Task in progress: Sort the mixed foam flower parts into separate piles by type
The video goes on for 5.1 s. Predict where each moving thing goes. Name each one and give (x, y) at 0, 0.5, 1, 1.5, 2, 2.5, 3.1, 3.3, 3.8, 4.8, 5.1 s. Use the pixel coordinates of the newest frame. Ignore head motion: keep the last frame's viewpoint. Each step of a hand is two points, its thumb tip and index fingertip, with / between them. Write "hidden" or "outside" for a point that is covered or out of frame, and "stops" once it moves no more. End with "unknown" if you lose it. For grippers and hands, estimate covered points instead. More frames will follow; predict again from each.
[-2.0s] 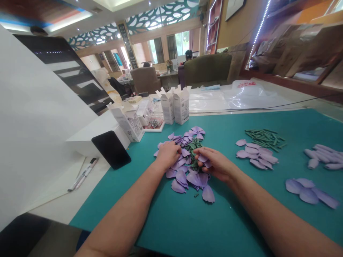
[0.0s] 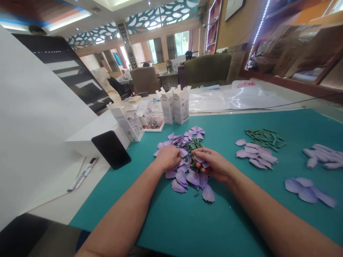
bunch of purple petals: (202, 161) (196, 160) (246, 148) (284, 162) (326, 178) (301, 181) (311, 182) stops
left hand: (178, 158)/(177, 161) (188, 152)/(187, 155) (192, 149)/(189, 153) (190, 149)/(188, 153) (190, 150)/(187, 153) (188, 148)/(186, 151) (180, 146)/(182, 149) (177, 144)/(177, 147) (163, 139)/(165, 142) (170, 143)/(169, 145) (183, 144)/(182, 146)
right hand: (193, 153)/(194, 153) (191, 156)/(191, 155) (238, 142)/(235, 140) (277, 148)/(272, 146) (311, 166)/(311, 171) (299, 170)/(290, 171) (234, 152)/(230, 154) (192, 162)/(188, 163) (185, 162)/(185, 166) (192, 147)/(194, 143) (194, 141)/(187, 146)

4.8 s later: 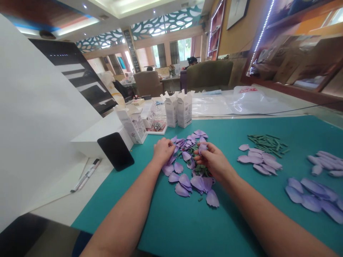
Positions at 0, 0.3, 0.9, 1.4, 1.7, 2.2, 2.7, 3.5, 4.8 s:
bunch of purple petals: (203, 148) (199, 149) (210, 150) (216, 150) (216, 149) (212, 146) (216, 146) stops
left hand: (173, 146)/(173, 148) (187, 147)/(186, 150) (158, 142)/(160, 142) (164, 147)/(166, 147) (169, 140)/(171, 140) (181, 141)/(182, 141) (193, 140)/(190, 140) (212, 137)/(208, 141) (192, 144)/(192, 142)
right hand: (197, 151)/(198, 146) (198, 144)/(192, 149) (205, 142)/(205, 145) (212, 142)/(214, 144) (213, 140)/(215, 143) (207, 141)/(208, 143) (213, 137)/(214, 141) (216, 134)/(212, 138) (214, 138)/(216, 139)

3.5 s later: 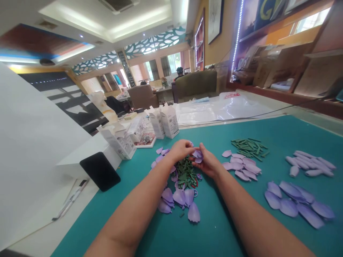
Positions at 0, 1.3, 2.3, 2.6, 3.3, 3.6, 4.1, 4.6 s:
left hand: (193, 148)/(191, 152) (177, 156)/(178, 154) (183, 147)/(185, 147) (197, 148)/(200, 145) (174, 160)/(174, 160) (173, 154)/(172, 158) (174, 154)/(173, 154) (174, 154)/(172, 151)

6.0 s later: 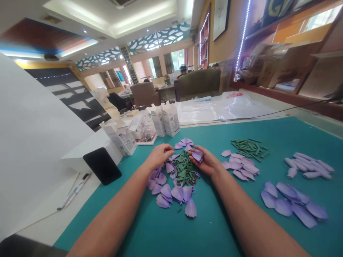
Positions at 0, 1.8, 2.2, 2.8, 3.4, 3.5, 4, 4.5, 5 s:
bunch of purple petals: (197, 155) (284, 192) (283, 193) (281, 195) stops
left hand: (174, 152)/(175, 153) (157, 153)/(158, 155) (152, 153)/(154, 155) (153, 156)/(155, 157) (159, 163)/(163, 157) (159, 162)/(163, 157) (160, 161)/(163, 157) (160, 161)/(163, 157) (148, 161)/(155, 155)
right hand: (196, 147)/(196, 147) (271, 189)/(273, 181) unknown

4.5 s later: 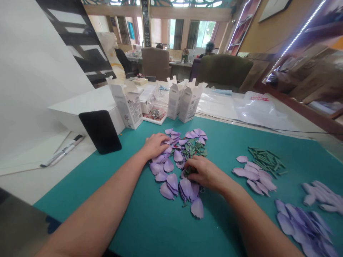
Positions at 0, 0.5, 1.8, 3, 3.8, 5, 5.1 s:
purple foam petal: hidden hidden hidden (185, 188) (187, 171) (205, 164) (234, 168)
heap of small green pieces: (194, 157) (195, 161) (193, 160) (200, 163) stops
left hand: (168, 146)/(171, 141) (154, 141)/(161, 137) (170, 148)/(172, 141) (163, 144)/(163, 144) (160, 150)/(161, 148) (176, 152)/(177, 154) (175, 150)/(175, 152)
right hand: (192, 176)/(185, 171) (194, 159)/(189, 157) (193, 155)/(189, 153) (202, 151)/(197, 149) (188, 166)/(182, 162) (206, 163)/(202, 158) (230, 164)/(228, 159)

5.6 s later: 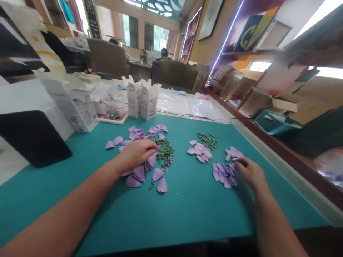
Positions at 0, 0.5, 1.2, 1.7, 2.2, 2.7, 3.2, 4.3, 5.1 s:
heap of wide purple petals: (136, 158) (136, 155) (137, 149) (140, 152) (127, 145) (129, 145) (126, 147) stops
small cluster of purple petals: (158, 129) (158, 129) (158, 129) (139, 136) stops
green stem piece: hidden hidden hidden hidden hidden hidden (170, 142) (202, 134) (212, 135)
left hand: (157, 151)/(158, 153) (166, 187)/(162, 185) (141, 172)/(141, 148) (132, 165)/(131, 139) (148, 170)/(153, 155) (136, 171)/(141, 163) unknown
right hand: (237, 162)/(235, 163) (236, 158)/(233, 158) (168, 128)/(166, 128) (136, 132)/(136, 132) (161, 135)/(160, 134) (156, 138)/(151, 137) (172, 143)/(168, 143) (204, 133)/(201, 133) (215, 136)/(212, 136)

